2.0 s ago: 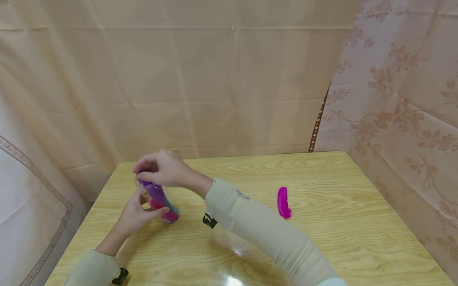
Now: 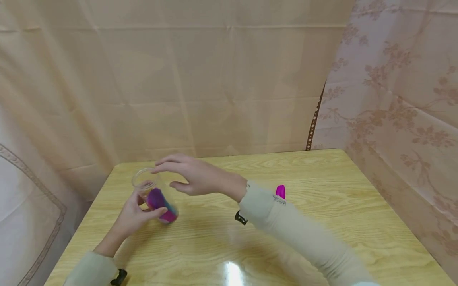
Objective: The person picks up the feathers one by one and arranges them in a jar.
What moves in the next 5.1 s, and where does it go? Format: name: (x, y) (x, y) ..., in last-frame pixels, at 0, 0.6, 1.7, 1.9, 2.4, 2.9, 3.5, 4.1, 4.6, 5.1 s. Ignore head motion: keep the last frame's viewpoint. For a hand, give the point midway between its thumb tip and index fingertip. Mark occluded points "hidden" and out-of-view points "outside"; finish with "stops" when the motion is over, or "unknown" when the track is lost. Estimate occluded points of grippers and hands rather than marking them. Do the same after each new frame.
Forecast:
right hand: (163, 179) (231, 186) (276, 200) (277, 202) (277, 203) (281, 205) (288, 207) (289, 204) (287, 207) (282, 205)

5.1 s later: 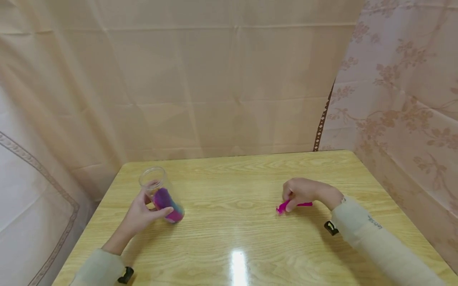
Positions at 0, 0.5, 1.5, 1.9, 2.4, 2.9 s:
magenta feather: (293, 204) (266, 196) (230, 193) (221, 193) (216, 194) (202, 188)
right hand: (289, 209) (261, 196) (227, 189) (219, 190) (214, 191) (198, 180)

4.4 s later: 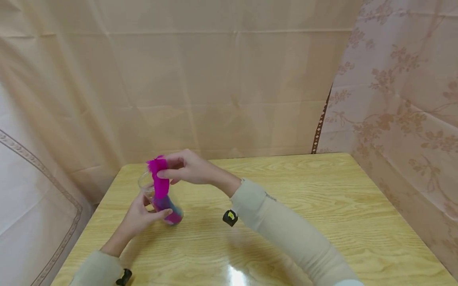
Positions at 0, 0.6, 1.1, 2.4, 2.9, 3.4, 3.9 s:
magenta feather: (160, 177) (150, 167) (151, 173) (149, 169) (149, 170) (155, 182) (156, 186)
right hand: (157, 175) (149, 167) (151, 171) (146, 161) (142, 161) (143, 169) (143, 171)

